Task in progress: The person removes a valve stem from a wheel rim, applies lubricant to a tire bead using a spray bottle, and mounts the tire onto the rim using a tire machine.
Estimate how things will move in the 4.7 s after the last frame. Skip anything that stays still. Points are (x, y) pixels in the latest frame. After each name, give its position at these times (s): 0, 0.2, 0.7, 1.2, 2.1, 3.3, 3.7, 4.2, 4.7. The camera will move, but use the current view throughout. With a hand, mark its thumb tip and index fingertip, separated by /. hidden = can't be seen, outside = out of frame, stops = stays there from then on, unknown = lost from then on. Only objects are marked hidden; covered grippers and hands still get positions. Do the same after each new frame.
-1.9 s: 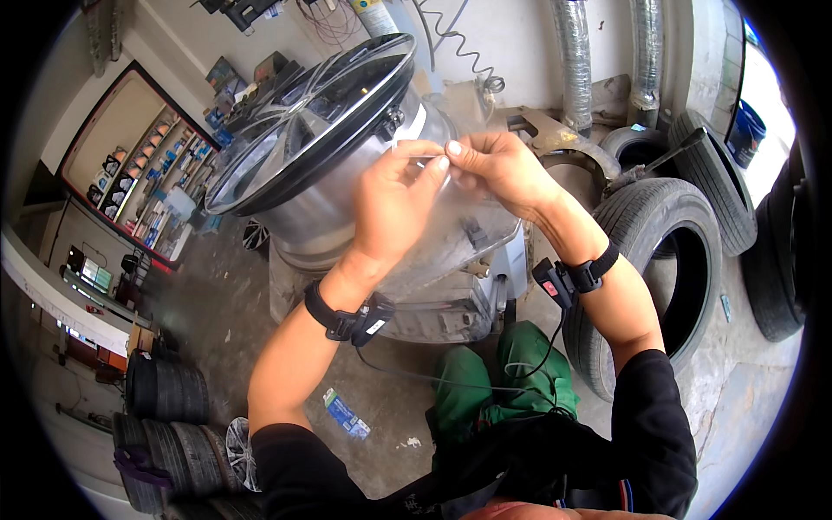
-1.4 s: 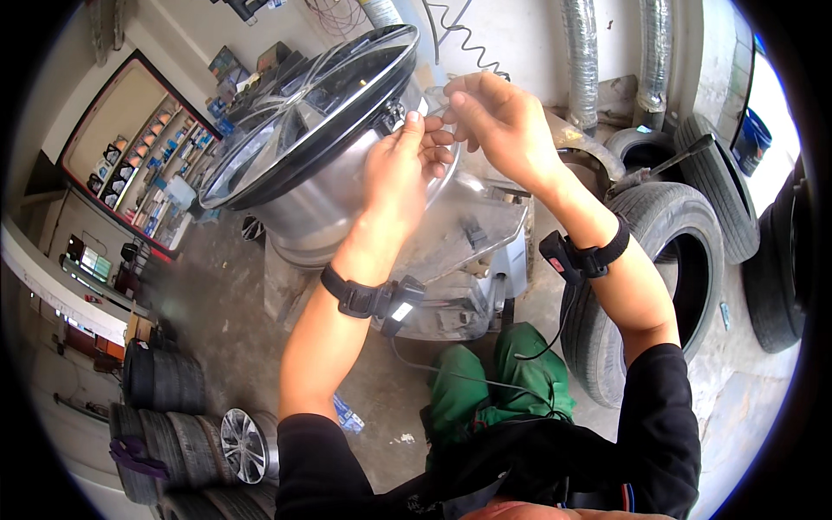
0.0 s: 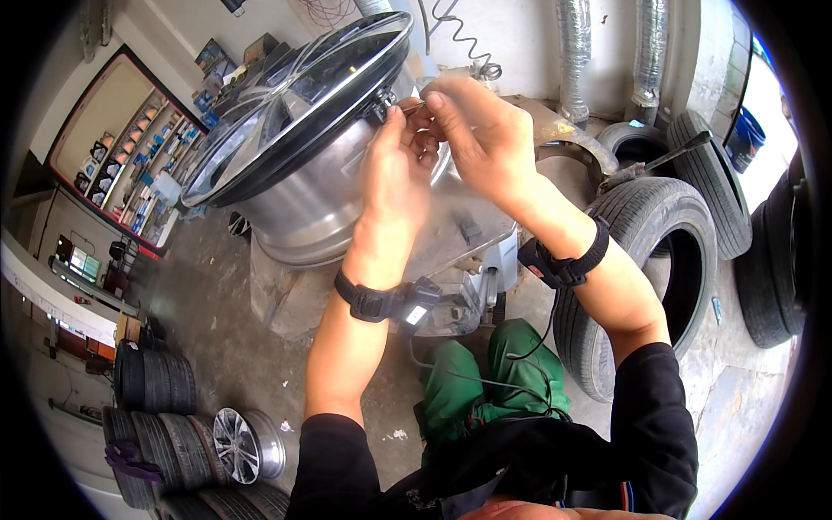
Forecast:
thin L-shaped hex key: (416, 107) (402, 116) (419, 97) (416, 102) (397, 116) (420, 99) (420, 98) (404, 109) (405, 111)
left hand: (393, 110)/(418, 104) (390, 106)/(416, 99) (391, 104)/(410, 98) (391, 110)/(421, 101) (389, 108)/(417, 104) (398, 103)/(410, 99) (396, 103)/(411, 100) (391, 107)/(423, 103) (373, 117)/(319, 92)
right hand: (432, 103)/(430, 97) (412, 134)/(414, 120) (444, 79)/(433, 87) (437, 89)/(432, 88) (402, 134)/(416, 124) (434, 85)/(433, 94) (442, 79)/(434, 95) (416, 107)/(425, 105) (417, 103)/(423, 100)

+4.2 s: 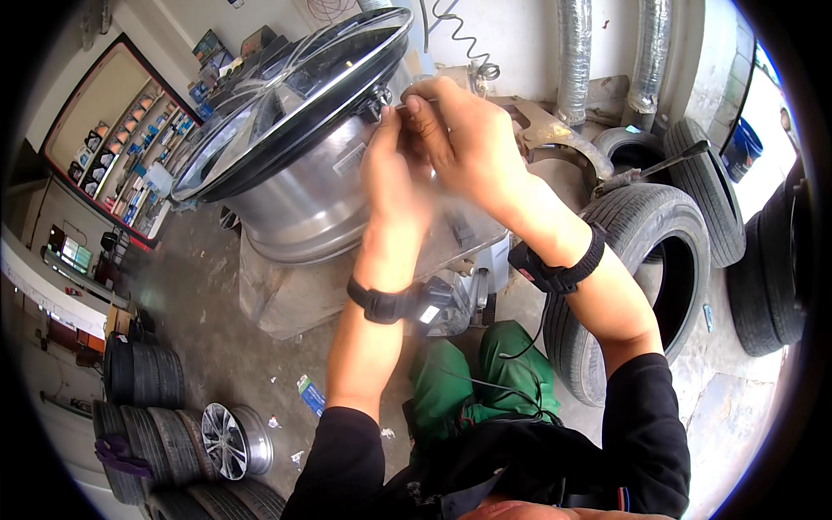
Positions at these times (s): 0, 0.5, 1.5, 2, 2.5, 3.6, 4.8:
silver and black alloy wheel rim: (308, 136) (313, 136) (316, 125) (318, 124) (318, 126) (323, 119) (331, 119)
left hand: (387, 105)/(420, 102) (368, 114)/(313, 87) (362, 114)/(320, 96) (359, 114)/(320, 98) (373, 112)/(339, 84) (370, 122)/(332, 83) (361, 119)/(336, 88)
right hand: (413, 105)/(423, 104) (414, 101)/(420, 98) (415, 98)/(420, 99) (410, 101)/(418, 98) (408, 100)/(413, 98) (411, 93)/(416, 99) (437, 71)/(418, 87)

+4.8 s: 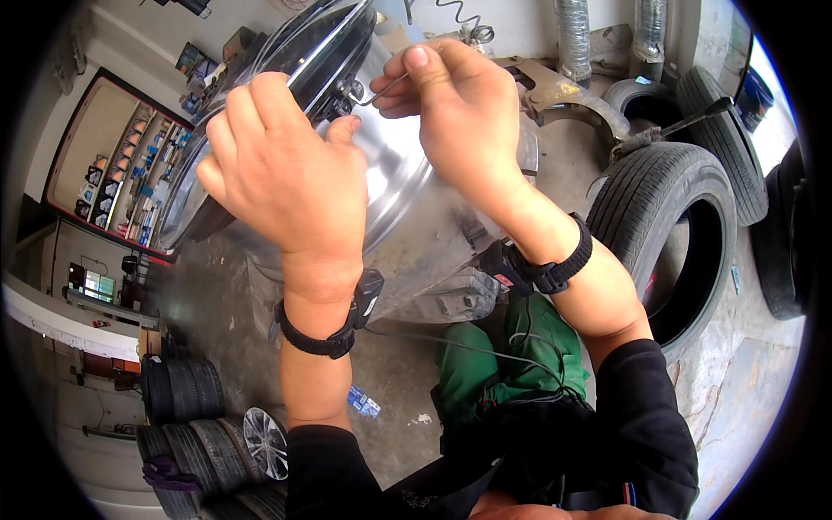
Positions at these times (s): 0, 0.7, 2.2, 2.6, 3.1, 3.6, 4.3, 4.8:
silver and black alloy wheel rim: (296, 130) (299, 129) (292, 129) (297, 149) (291, 159) (279, 152) (275, 170) (266, 167)
thin L-shaped hex key: (387, 87) (390, 84) (394, 90) (529, 87) (444, 195) (499, 181) (573, 165) (505, 118)
left hand: (334, 120)/(291, 97) (331, 122)/(287, 93) (345, 116)/(294, 92) (333, 108)/(292, 99) (341, 101)/(292, 81) (326, 123)/(295, 85) (287, 114)/(260, 96) (273, 132)/(252, 107)
right hand: (411, 48)/(392, 71) (415, 40)/(391, 66) (427, 46)/(406, 71) (537, 82)/(518, 120) (448, 223)/(453, 205) (452, 223)/(449, 217) (570, 155)/(566, 162) (466, 137)/(477, 136)

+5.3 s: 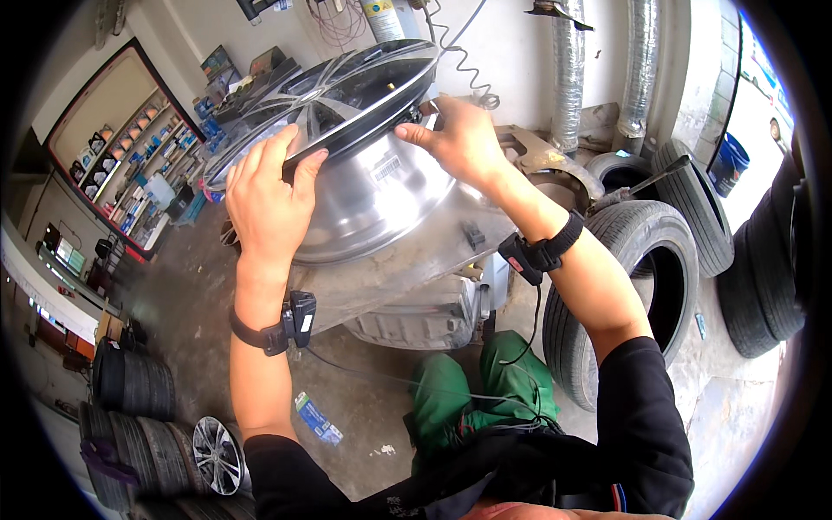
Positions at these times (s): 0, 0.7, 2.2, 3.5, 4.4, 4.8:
silver and black alloy wheel rim: (335, 146) (346, 151) (344, 158) (362, 139) stops
thin L-shaped hex key: (433, 107) hidden (481, 109) (432, 118) (440, 114) (439, 115)
left hand: (322, 152)/(294, 129) (318, 149)/(289, 131) (319, 146)/(289, 133) (406, 131)/(375, 91) (407, 130)/(373, 96) (399, 133)/(372, 96)
right hand: (395, 135)/(429, 115) (471, 181)/(463, 184) (472, 124)/(468, 126) (445, 98)/(444, 101) (459, 88)/(440, 105) (462, 89)/(441, 103)

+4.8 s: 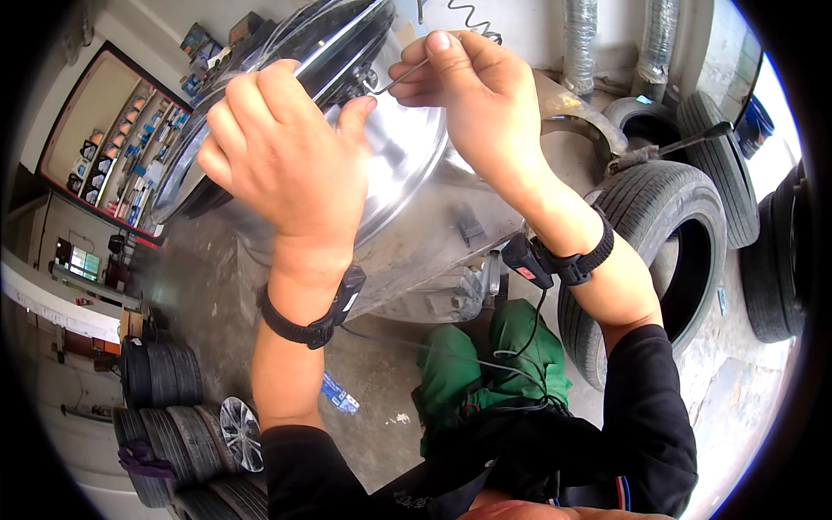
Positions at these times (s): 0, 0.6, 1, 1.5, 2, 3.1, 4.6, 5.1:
silver and black alloy wheel rim: (302, 123) (305, 122) (308, 122) (306, 121) (304, 127) (292, 149) (323, 152) (328, 139)
thin L-shaped hex key: (403, 74) (407, 73) (407, 73) (408, 71) (409, 72) (463, 206) (459, 186) (516, 109)
small dark valve stem: (469, 230) (469, 230) (469, 230) (469, 230) (469, 230) (469, 230) (476, 196) (502, 121)
left hand: (354, 104)/(295, 69) (357, 103)/(297, 68) (355, 102)/(294, 68) (356, 102)/(295, 67) (359, 103)/(285, 68) (276, 158)/(237, 122) (261, 149)/(222, 121) (237, 152)/(195, 135)
right hand: (432, 33)/(406, 56) (440, 29)/(412, 52) (441, 28)/(414, 51) (444, 26)/(416, 50) (447, 27)/(417, 52) (465, 224)/(461, 199) (460, 193)/(467, 184) (527, 95)/(521, 104)

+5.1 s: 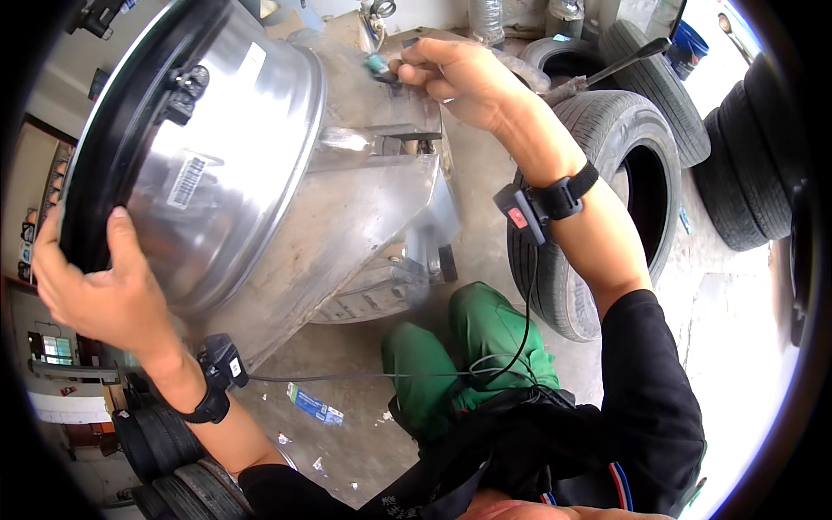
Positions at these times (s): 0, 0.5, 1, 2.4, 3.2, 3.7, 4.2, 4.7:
silver and black alloy wheel rim: (195, 156) (194, 157) (148, 106) (196, 212) (194, 210) (192, 205) (185, 150) (125, 114)
thin L-shaped hex key: (408, 62) (364, 40) (382, 62) (351, 75) (353, 59) hidden hidden hidden
small dark valve stem: (390, 78) (369, 43) (360, 72) (345, 79) (351, 82) (339, 79) (545, 119) (740, 172)
left hand: (108, 202)/(67, 199) (101, 214)/(64, 214) (144, 256)/(102, 230) (89, 267)/(91, 319) (87, 264)/(91, 311) (95, 278)/(100, 313) (110, 262)/(108, 264) (123, 232)/(118, 226)
right hand: (418, 43)/(414, 55) (367, 68)/(352, 52) (376, 82)/(373, 76) (355, 78)/(351, 75) (351, 60)/(352, 64) (344, 81)/(340, 79) (525, 114)/(527, 114) (742, 183)/(736, 177)

